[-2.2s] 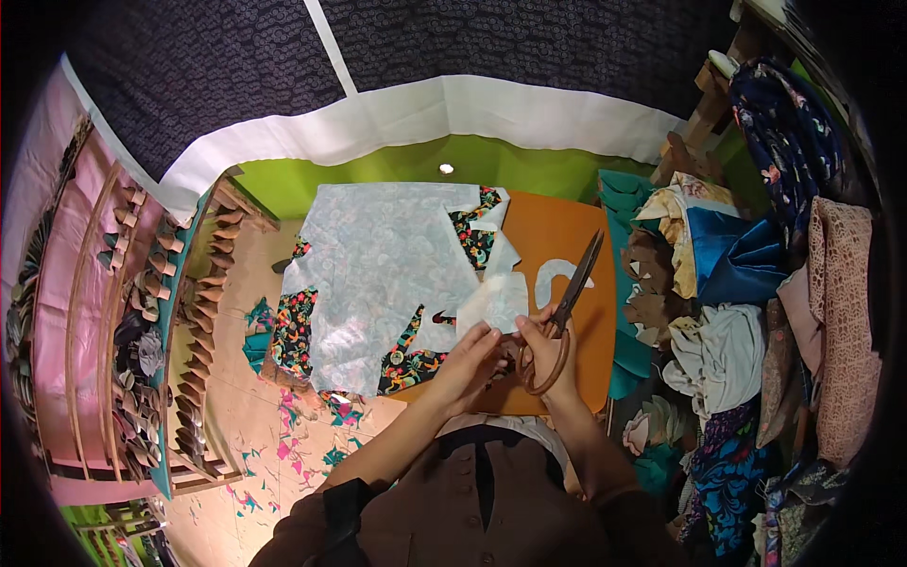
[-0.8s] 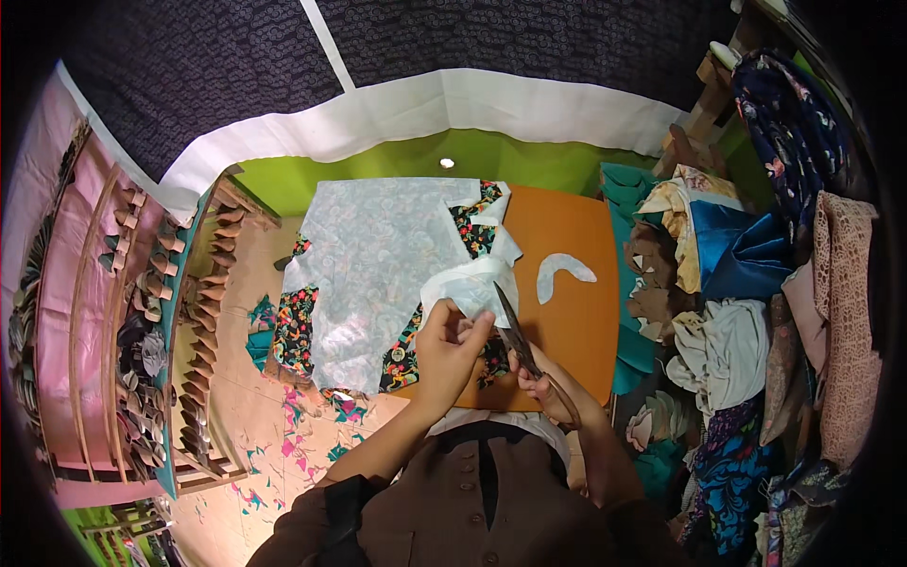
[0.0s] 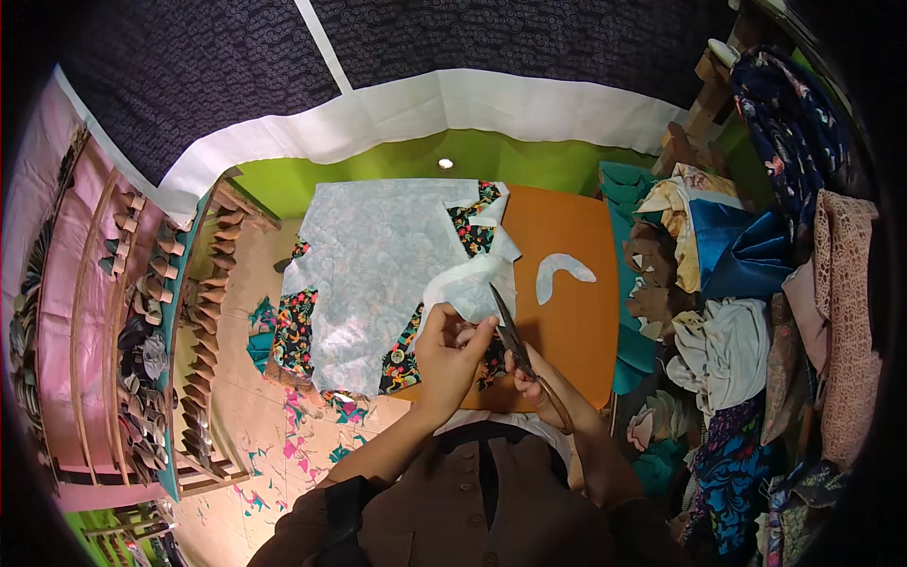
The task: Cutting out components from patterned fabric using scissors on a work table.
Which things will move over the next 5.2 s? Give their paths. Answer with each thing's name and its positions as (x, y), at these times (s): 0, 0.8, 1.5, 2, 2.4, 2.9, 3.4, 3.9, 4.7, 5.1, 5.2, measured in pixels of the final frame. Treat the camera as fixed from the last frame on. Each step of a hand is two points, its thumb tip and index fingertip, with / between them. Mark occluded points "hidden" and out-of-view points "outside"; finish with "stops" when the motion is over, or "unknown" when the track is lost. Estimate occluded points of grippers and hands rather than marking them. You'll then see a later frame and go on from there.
small white-backed floral fabric piece: (469, 286) (473, 284) (491, 289) (495, 289) (502, 289) (486, 288) (500, 293) (498, 298) (499, 302) (488, 297) (487, 297)
left hand: (491, 320)/(471, 320) (489, 321)/(471, 317) (497, 326)/(482, 316) (506, 327)/(483, 324) (495, 314)/(489, 306) (496, 315)/(489, 305) (502, 322)/(495, 314) (507, 330)/(500, 316) (510, 339)/(505, 322) (494, 315)/(488, 320) (490, 315)/(480, 327)
right hand: (529, 387)/(505, 360) (550, 387)/(516, 376) (545, 384)/(513, 383) (555, 385)/(515, 378) (542, 382)/(517, 379) (549, 384)/(512, 384) (562, 389)/(511, 382) (557, 388)/(510, 378) (568, 388)/(513, 383) (554, 388)/(513, 380) (537, 386)/(506, 375)

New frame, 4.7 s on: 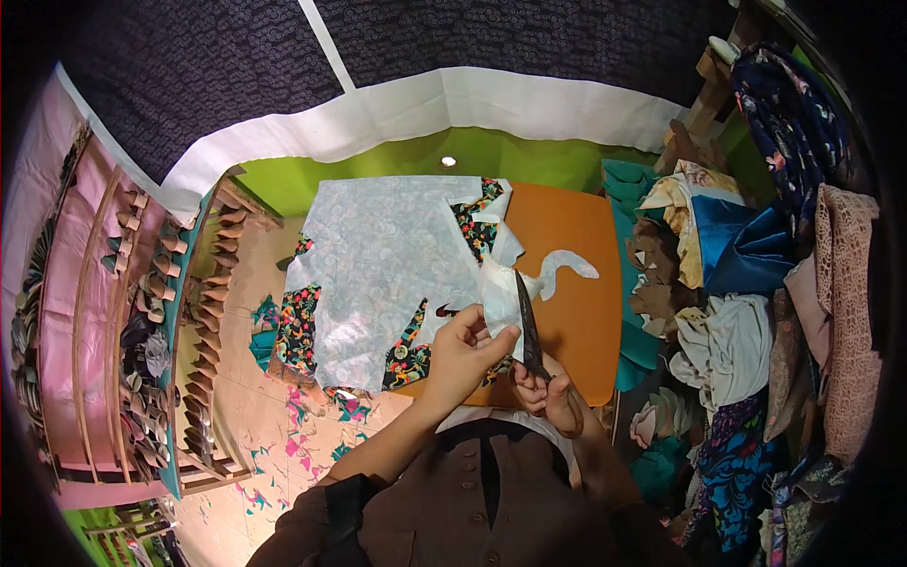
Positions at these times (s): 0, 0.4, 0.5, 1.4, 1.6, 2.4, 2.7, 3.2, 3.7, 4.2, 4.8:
left hand: (514, 333)/(509, 316) (498, 309)/(492, 314) (494, 309)/(484, 321) (505, 312)/(498, 312) (504, 310)/(500, 312) (512, 318)/(507, 318) (514, 321)/(509, 320) (515, 324)/(509, 307) (504, 311)/(493, 316) (509, 317)/(498, 317) (516, 316)/(507, 313)
right hand: (572, 382)/(517, 377) (558, 381)/(517, 374) (541, 379)/(510, 370) (558, 380)/(514, 377) (555, 379)/(515, 377) (561, 385)/(513, 378) (561, 382)/(514, 375) (559, 376)/(523, 371) (542, 387)/(521, 375) (555, 389)/(515, 379) (554, 382)/(514, 376)

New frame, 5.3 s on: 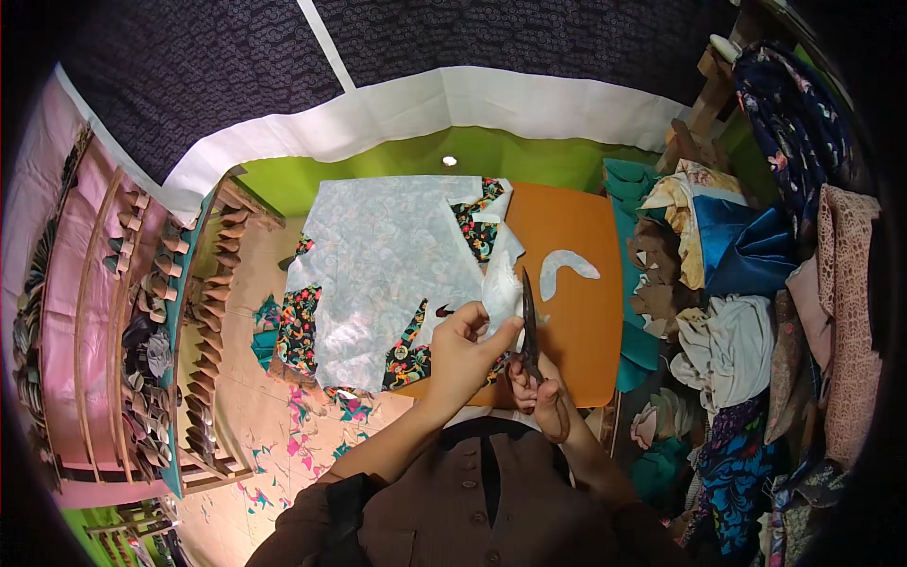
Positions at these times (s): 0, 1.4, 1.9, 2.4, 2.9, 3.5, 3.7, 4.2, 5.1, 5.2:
large metal scissors with brown handles: (530, 353) (526, 356) (539, 352) (537, 350) (535, 339) (520, 305) (526, 297) (537, 279) (545, 279) (544, 280)
small white-backed floral fabric piece: (500, 292) (497, 289) (509, 293) (509, 295) (504, 289) (494, 250) (502, 236) (510, 212) stops
left hand: (515, 321)/(508, 314) (505, 312)/(501, 306) (517, 317)/(511, 311) (519, 319)/(513, 314) (516, 308)/(514, 305) (502, 264)/(499, 278) (510, 255)/(506, 270) (520, 233)/(511, 245) (526, 244)/(511, 254) (527, 242)/(504, 258)
right hand: (554, 380)/(511, 376) (543, 381)/(505, 368) (552, 379)/(515, 371) (555, 375)/(519, 371) (550, 370)/(525, 356) (508, 330)/(510, 320) (522, 325)/(508, 317) (559, 316)/(515, 296) (574, 314)/(525, 299) (576, 310)/(524, 303)

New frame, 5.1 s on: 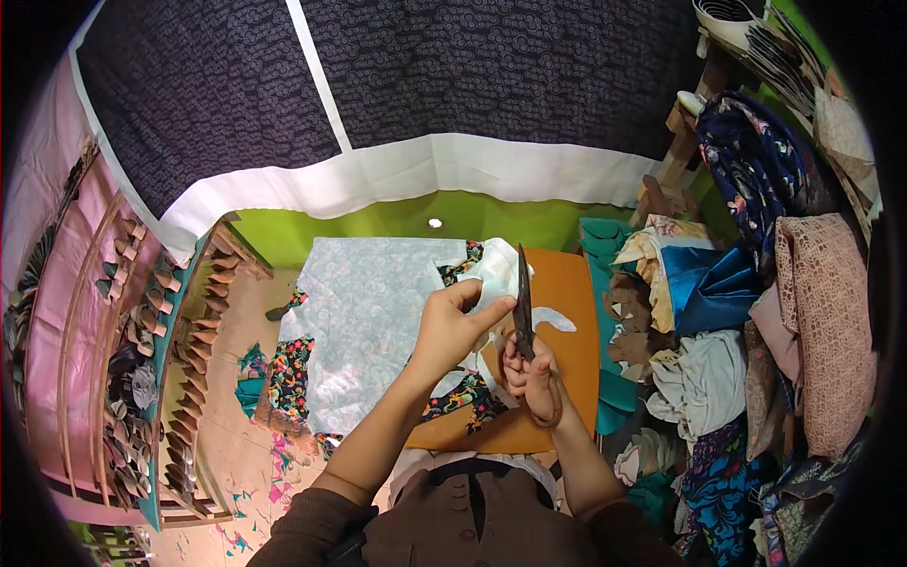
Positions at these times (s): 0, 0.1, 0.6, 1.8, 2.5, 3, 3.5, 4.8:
left hand: (508, 302)/(495, 310) (509, 300)/(489, 314) (506, 312)/(485, 319) (510, 291)/(482, 309) (504, 291)/(477, 312) (505, 282)/(500, 280) (509, 282)/(500, 277) (508, 289)/(501, 288)
right hand: (550, 359)/(507, 350) (552, 356)/(507, 353) (554, 363)/(515, 358) (546, 356)/(515, 357) (538, 347)/(507, 356) (532, 351)/(507, 349) (535, 351)/(508, 351) (537, 361)/(512, 359)

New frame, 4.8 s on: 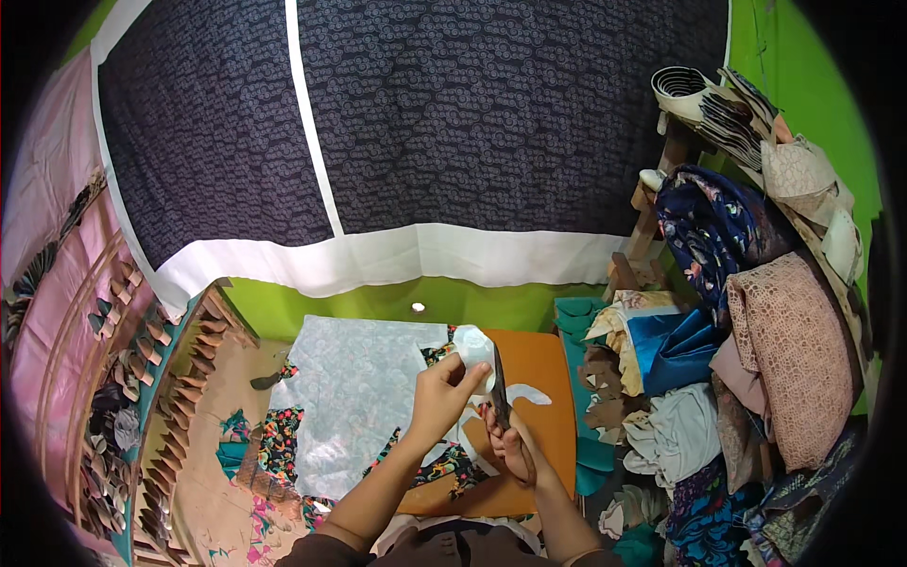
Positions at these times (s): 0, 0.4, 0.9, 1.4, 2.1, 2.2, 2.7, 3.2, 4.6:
small white-backed floral fabric piece: (475, 352) (475, 350) (481, 352) (480, 356) (480, 361) (478, 361) (483, 360) (483, 363) (489, 370)
left hand: (483, 368)/(478, 367) (486, 364)/(480, 363) (490, 369)/(485, 367) (492, 370)/(490, 367) (494, 375)/(490, 371) (495, 372)/(491, 367) (492, 376)/(488, 372) (492, 381)/(486, 379) (497, 383)/(477, 397)
right hand: (510, 428)/(489, 428) (516, 422)/(494, 428) (528, 431)/(496, 431) stops

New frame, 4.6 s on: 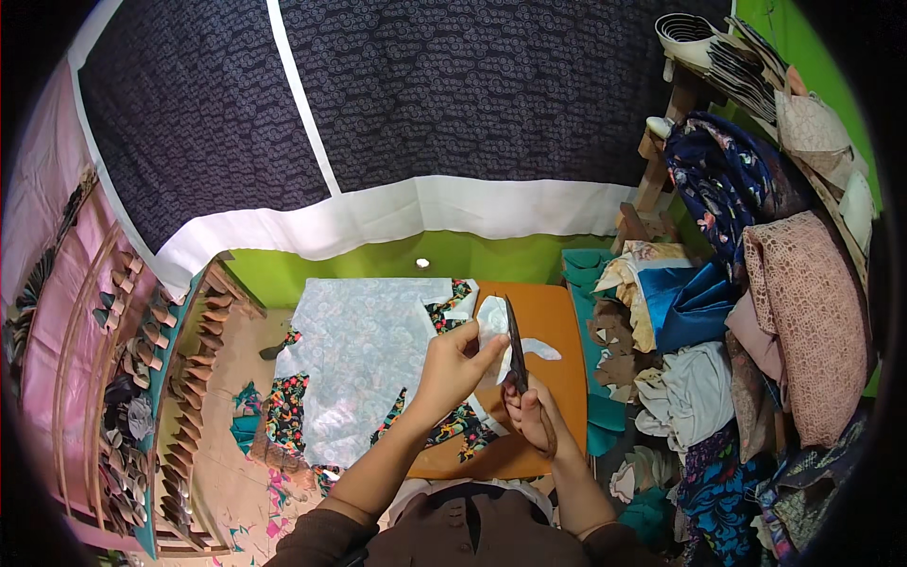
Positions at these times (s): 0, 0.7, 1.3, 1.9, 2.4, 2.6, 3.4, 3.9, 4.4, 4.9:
small white-backed floral fabric piece: (493, 325) (494, 335) (494, 359) (491, 365) (492, 368) (490, 368) (495, 369) (497, 371) (494, 379) (495, 380)
left hand: (502, 339)/(481, 354) (501, 342)/(487, 349) (500, 340)/(490, 349) (498, 344)/(483, 357) (501, 352)/(479, 366) (500, 352)/(470, 364) (495, 347)/(488, 350) (498, 349)/(485, 355) (497, 359)/(486, 364) (496, 360)/(487, 364)

